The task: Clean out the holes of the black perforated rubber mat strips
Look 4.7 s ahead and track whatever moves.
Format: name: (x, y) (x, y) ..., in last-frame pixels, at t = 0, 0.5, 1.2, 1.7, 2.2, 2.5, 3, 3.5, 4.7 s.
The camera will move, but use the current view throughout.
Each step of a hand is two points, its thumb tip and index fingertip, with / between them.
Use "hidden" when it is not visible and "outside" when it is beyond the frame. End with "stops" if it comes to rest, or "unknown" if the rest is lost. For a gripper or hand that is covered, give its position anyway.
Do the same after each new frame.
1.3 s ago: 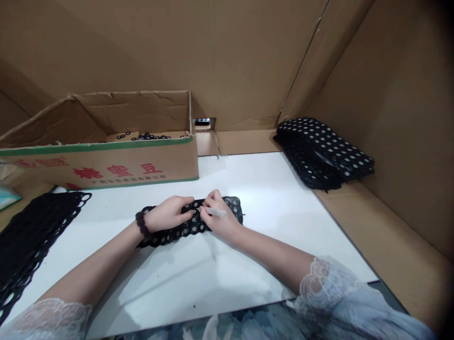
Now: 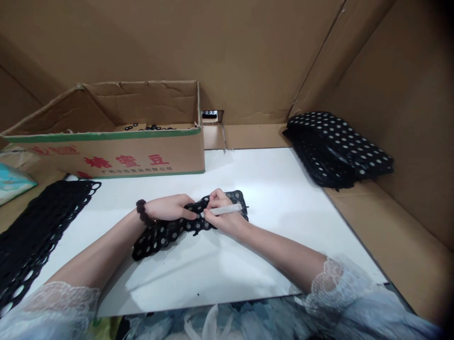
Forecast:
black perforated rubber mat strip: (191, 218) (193, 215) (194, 213) (194, 215) (194, 212) (185, 211) (183, 206) stops
white pen-shaped poking tool: (224, 210) (218, 213) (225, 206) (226, 205) (231, 204) (230, 207) (220, 194) (221, 193) (217, 195)
left hand: (198, 216)/(193, 219) (195, 213)/(191, 216) (194, 209)/(200, 207) (193, 211)/(202, 210) (188, 224)/(194, 203) (160, 227)/(179, 200) (188, 224)/(198, 216) (191, 225)/(196, 217) (195, 219)/(190, 223)
right hand: (205, 210)/(212, 219) (204, 207)/(209, 213) (205, 207)/(209, 216) (208, 209)/(213, 216) (210, 205)/(217, 212) (208, 205)/(213, 207) (205, 203)/(205, 205) (208, 201)/(214, 196) (209, 201)/(213, 198)

